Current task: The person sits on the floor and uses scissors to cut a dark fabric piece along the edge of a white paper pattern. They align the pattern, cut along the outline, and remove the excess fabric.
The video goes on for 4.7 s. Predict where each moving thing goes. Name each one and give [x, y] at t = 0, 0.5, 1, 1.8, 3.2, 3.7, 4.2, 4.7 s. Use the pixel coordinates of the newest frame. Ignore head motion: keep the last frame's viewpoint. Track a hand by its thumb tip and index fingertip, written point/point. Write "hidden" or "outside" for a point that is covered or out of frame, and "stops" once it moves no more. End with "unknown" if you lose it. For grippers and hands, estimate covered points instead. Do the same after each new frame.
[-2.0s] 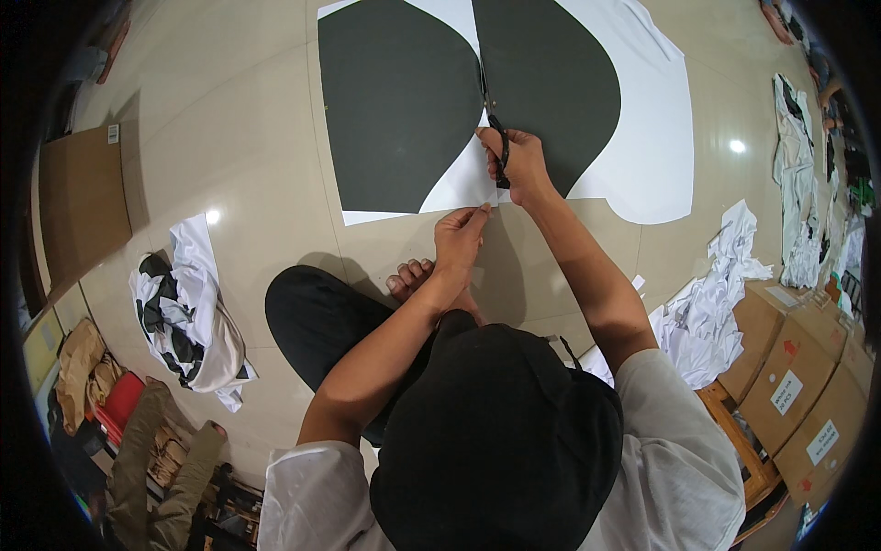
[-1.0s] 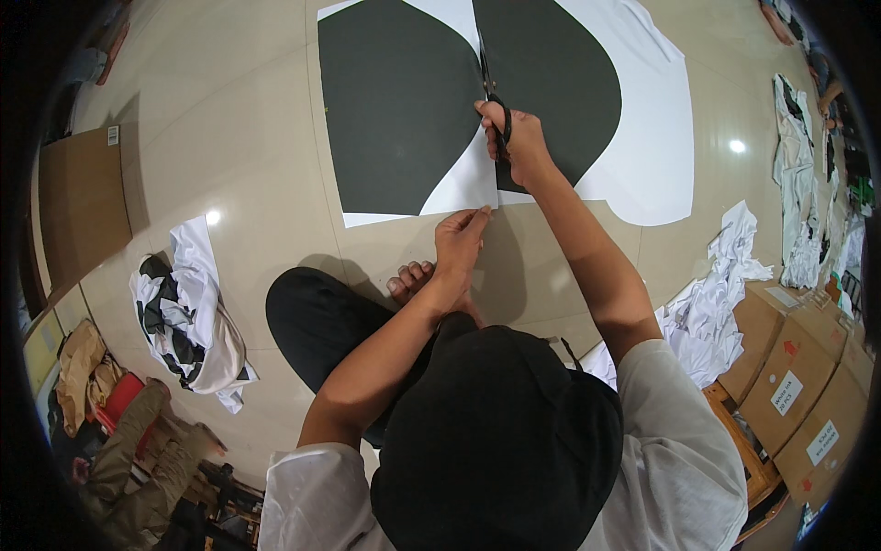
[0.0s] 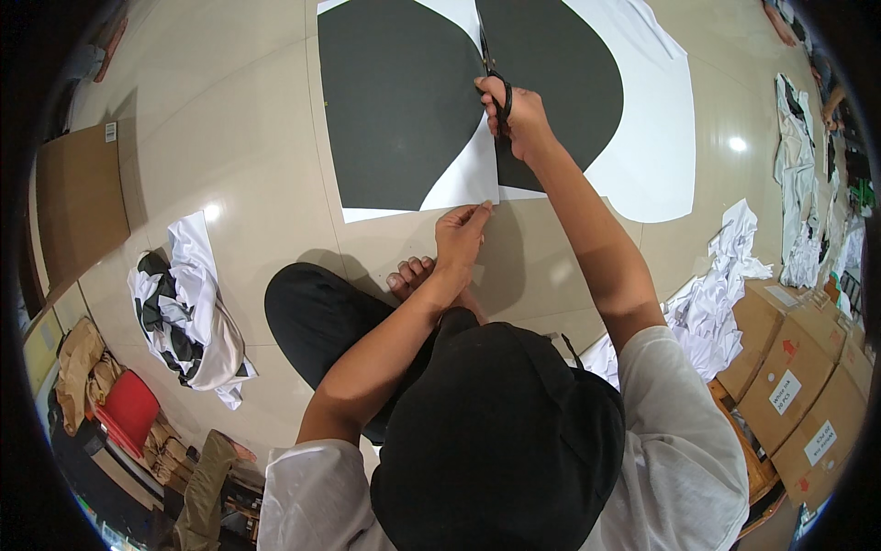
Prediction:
black-handled scissors: [491, 74] [491, 72] [487, 57] [486, 44] [496, 15] [599, 269] [589, 304] [577, 319]
small dark fabric panel with white corners: [403, 102] [403, 102] [403, 102] [405, 103] [410, 102] [473, 172] [508, 205] [510, 204]
large white sheet with dark curved panel: [595, 101] [595, 101] [595, 101] [595, 101] [595, 101] [595, 101] [595, 101] [589, 80]
left hand: [488, 204]/[493, 216] [488, 205]/[494, 216] [487, 205]/[494, 217] [488, 205]/[495, 217] [489, 205]/[495, 217] [555, 318]/[547, 328] [502, 151]/[509, 108] [473, 116]/[470, 72]
right hand: [478, 83]/[490, 100] [476, 81]/[488, 96] [474, 67]/[486, 83] [472, 51]/[482, 67] [473, 5]/[479, 20] [582, 273]/[592, 290] [565, 317]/[577, 326] [554, 340]/[562, 335]

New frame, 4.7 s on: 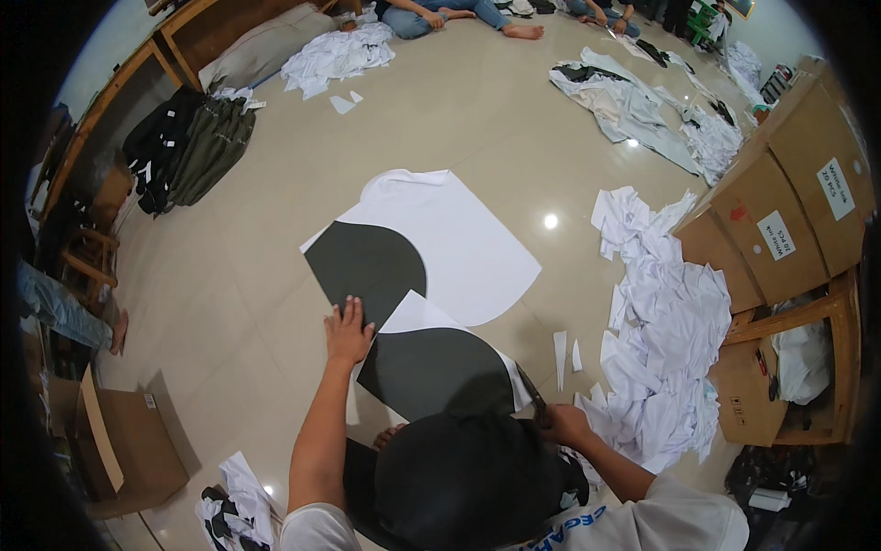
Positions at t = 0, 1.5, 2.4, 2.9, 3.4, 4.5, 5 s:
small dark fabric panel with white corners: [438, 365] [437, 363] [518, 322] [519, 322] [520, 326] [417, 356] [321, 355]
large white sheet with dark curved panel: [420, 248] [289, 340] [323, 333] [330, 318] [321, 332] [251, 387] [251, 387]
left hand: [373, 326]/[355, 299] [329, 373]/[312, 346] [358, 350]/[327, 337] [340, 325]/[312, 310] [319, 359]/[290, 353] [380, 368]/[363, 345] [251, 412]/[246, 387]
right hand: [544, 432]/[550, 425] [478, 371]/[492, 345] [576, 308]/[576, 310] [581, 292]/[580, 295] [575, 265]/[579, 256] [392, 379]/[363, 356] [322, 317]/[310, 309]

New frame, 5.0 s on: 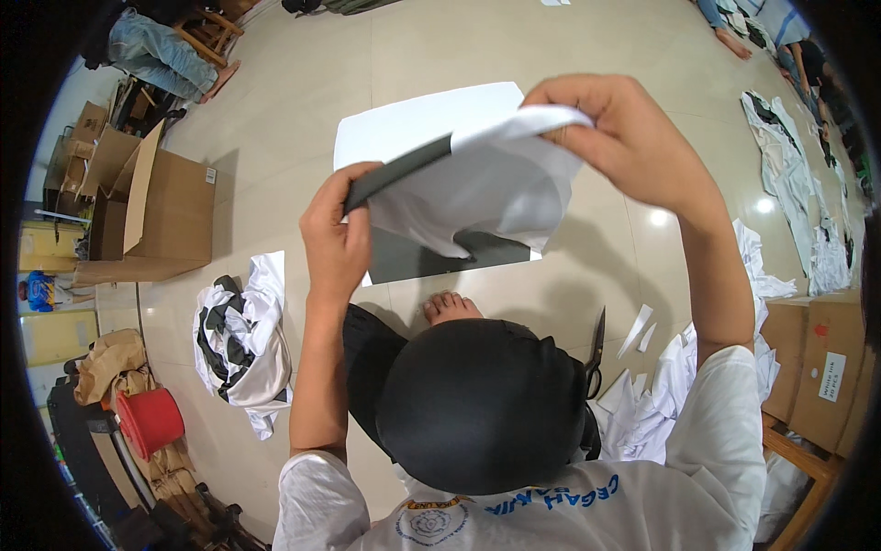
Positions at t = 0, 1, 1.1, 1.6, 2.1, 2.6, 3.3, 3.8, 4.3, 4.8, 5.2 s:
small dark fabric panel with white corners: [461, 186] [467, 210] [480, 181] [501, 166] [467, 225] [423, 140] [447, 201] [449, 217] stops
left hand: [357, 201]/[372, 171] [456, 228]/[437, 226] [452, 224]/[437, 225] [436, 205]/[469, 212] [356, 236]/[353, 225] [314, 171]/[302, 163] [368, 250]/[358, 239] [366, 265]/[356, 253] [365, 271]/[354, 259] stops
right hand: [547, 134]/[530, 122] [459, 169]/[448, 187] [458, 145]/[446, 159] [557, 83]/[509, 112] [583, 181]/[577, 184] [540, 133]/[533, 137] [533, 227]/[538, 241] [540, 253]/[547, 262] stops

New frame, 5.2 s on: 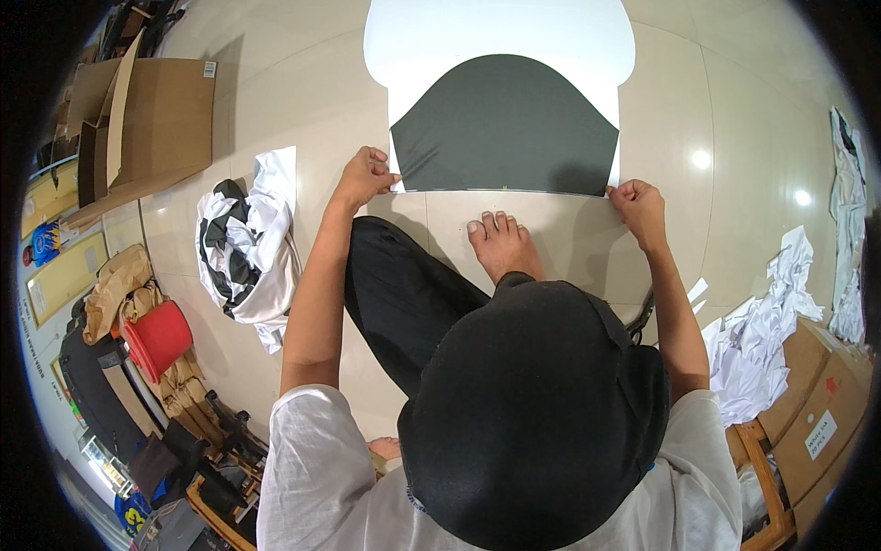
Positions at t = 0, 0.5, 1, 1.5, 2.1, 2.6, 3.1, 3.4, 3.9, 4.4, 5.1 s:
left hand: [398, 177]/[384, 161] [397, 180]/[384, 161] [397, 181]/[383, 162] [392, 166]/[373, 148] [523, 164]/[535, 139] [583, 173]/[597, 147] [587, 184]/[599, 150] [583, 184]/[597, 150] [591, 192]/[602, 152] [591, 181]/[595, 139] [598, 152]/[605, 122]

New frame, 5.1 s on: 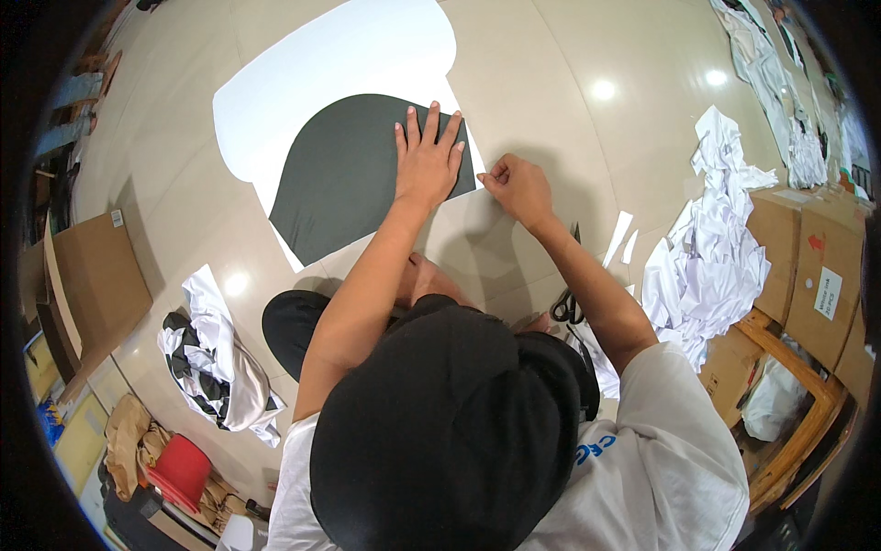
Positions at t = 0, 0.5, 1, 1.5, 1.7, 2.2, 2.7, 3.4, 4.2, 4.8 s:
left hand: [459, 145]/[454, 113] [454, 148]/[442, 113] [372, 145]/[345, 120] [325, 168]/[297, 152] [308, 147]/[295, 129] [302, 142]/[298, 137] [301, 141]/[294, 132] [337, 146]/[303, 132] [305, 158]/[277, 146] [366, 192]/[331, 170]
right hand: [483, 177]/[499, 176] [484, 178]/[501, 177] [414, 162]/[416, 124] [417, 157]/[419, 125] [403, 124]/[397, 99] [392, 97]/[386, 76] [393, 99]/[376, 81] [398, 97]/[374, 83] [395, 96]/[379, 81] [392, 96]/[386, 81]

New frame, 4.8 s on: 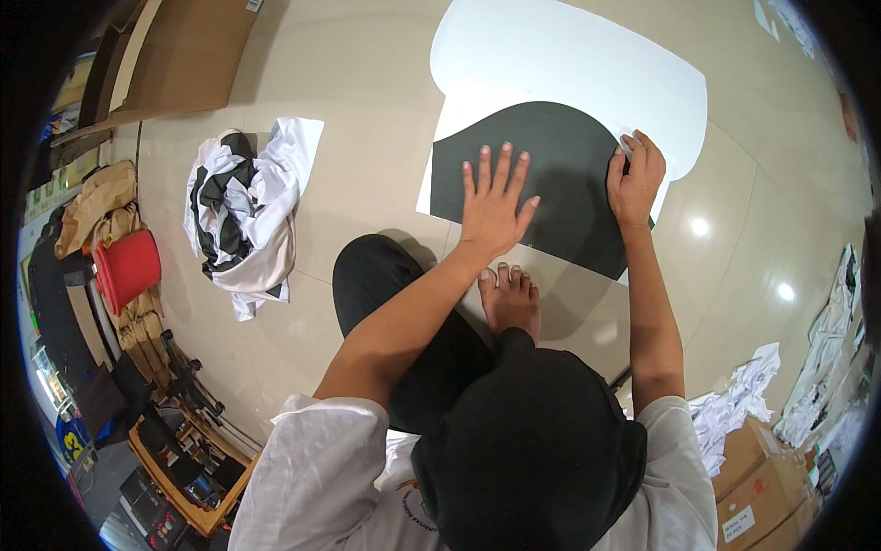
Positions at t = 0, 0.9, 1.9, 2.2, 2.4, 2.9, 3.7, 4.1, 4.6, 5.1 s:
black-handled scissors: [621, 377] [621, 377] [605, 387] [604, 365] [590, 348] [584, 326] [589, 315] [587, 316] [591, 316] [596, 311]
left hand: [534, 199]/[523, 155] [475, 164]/[453, 127] unknown
right hand: [621, 151]/[627, 136] [676, 217]/[681, 208] [584, 392]/[594, 391] [582, 373]/[577, 371] [567, 359]/[562, 365] [568, 335]/[554, 350] [571, 319]/[559, 334] [568, 321]/[559, 335] [572, 319]/[563, 333] [576, 313]/[568, 329]

